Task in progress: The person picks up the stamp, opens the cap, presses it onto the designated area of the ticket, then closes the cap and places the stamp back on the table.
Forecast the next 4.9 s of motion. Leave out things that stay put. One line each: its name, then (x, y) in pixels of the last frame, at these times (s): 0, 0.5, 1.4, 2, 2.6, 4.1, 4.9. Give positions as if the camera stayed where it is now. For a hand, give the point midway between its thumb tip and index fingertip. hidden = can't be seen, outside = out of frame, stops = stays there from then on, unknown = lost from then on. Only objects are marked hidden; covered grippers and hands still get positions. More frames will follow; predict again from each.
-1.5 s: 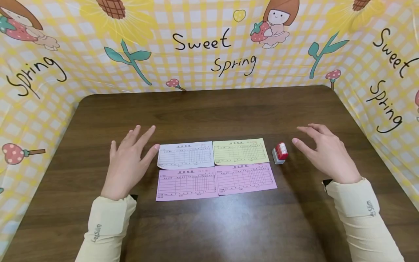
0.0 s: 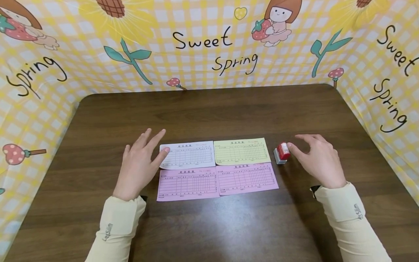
left hand: (160, 139) (162, 141) (165, 144) (167, 144) (172, 145) (178, 148) unknown
right hand: (283, 140) (281, 142) (277, 149) stops

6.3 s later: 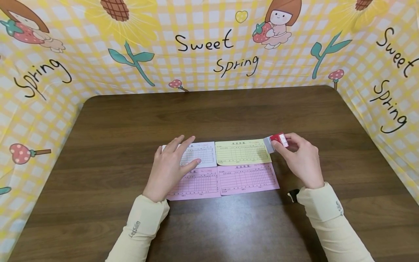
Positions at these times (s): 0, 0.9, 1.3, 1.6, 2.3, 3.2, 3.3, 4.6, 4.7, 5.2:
red and grey stamp: (277, 142) (275, 141) (271, 141) (268, 142) (259, 144) (251, 144) (249, 144) (243, 145) stops
pale grey stamp cap: (267, 146) (264, 144) (259, 145) (256, 145) (247, 147) (238, 148) (238, 148) (231, 148) stops
right hand: (269, 141) (267, 140) (262, 140) (260, 140) (251, 142) (243, 144) (242, 143) (236, 144) stops

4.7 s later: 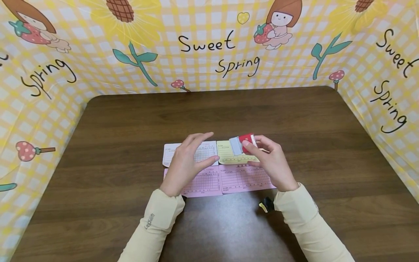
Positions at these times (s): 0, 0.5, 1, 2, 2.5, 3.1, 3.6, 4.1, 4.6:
pale grey stamp cap: (232, 146) (231, 146) (231, 146) (228, 146) (228, 147) (228, 147) (228, 148) (220, 148) (210, 149)
left hand: (209, 146) (215, 145) (219, 146) (221, 147) (222, 147) (222, 148) (221, 148) (214, 147) (204, 148)

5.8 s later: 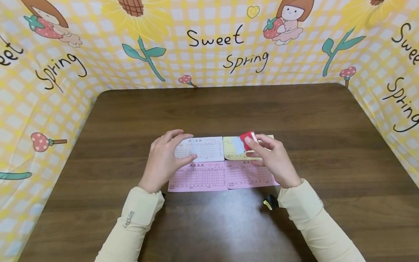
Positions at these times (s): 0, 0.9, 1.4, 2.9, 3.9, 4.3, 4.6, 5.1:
pale grey stamp cap: (192, 146) (177, 149) (170, 152) (161, 161) stops
left hand: (187, 147) (171, 149) (164, 152) (156, 161) (158, 160) (162, 155) (165, 151) (173, 146)

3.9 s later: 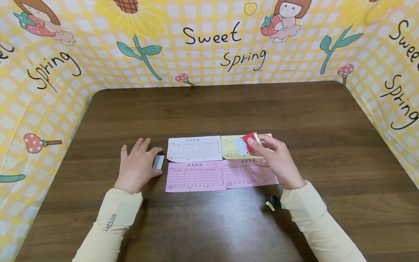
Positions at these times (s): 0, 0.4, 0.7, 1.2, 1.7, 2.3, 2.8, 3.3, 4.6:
red and grey stamp: (247, 143) (248, 143) (248, 142) (246, 140) (242, 139) (238, 140) (234, 140) (230, 142) (222, 143)
left hand: (155, 160) (159, 155) (162, 151) (170, 145) (182, 144) (187, 145) (187, 146) stops
right hand: (241, 140) (242, 140) (240, 139) (238, 137) (234, 137) (230, 139) (226, 140) (223, 140) (213, 143)

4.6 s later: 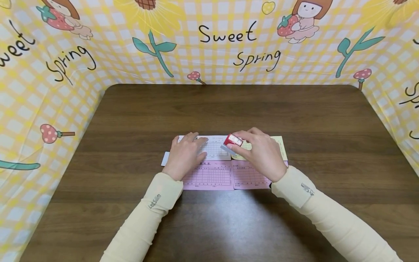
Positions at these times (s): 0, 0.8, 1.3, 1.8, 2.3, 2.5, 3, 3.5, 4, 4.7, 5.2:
red and grey stamp: (232, 143) (227, 147) (225, 149) (223, 149) (223, 149) (223, 150) (223, 150) (223, 150) (222, 147) (224, 146) (223, 150)
right hand: (223, 142) (218, 144) (215, 147) (213, 148) (213, 148) (213, 149) (213, 149) (213, 150) (212, 147) (215, 146) (213, 151)

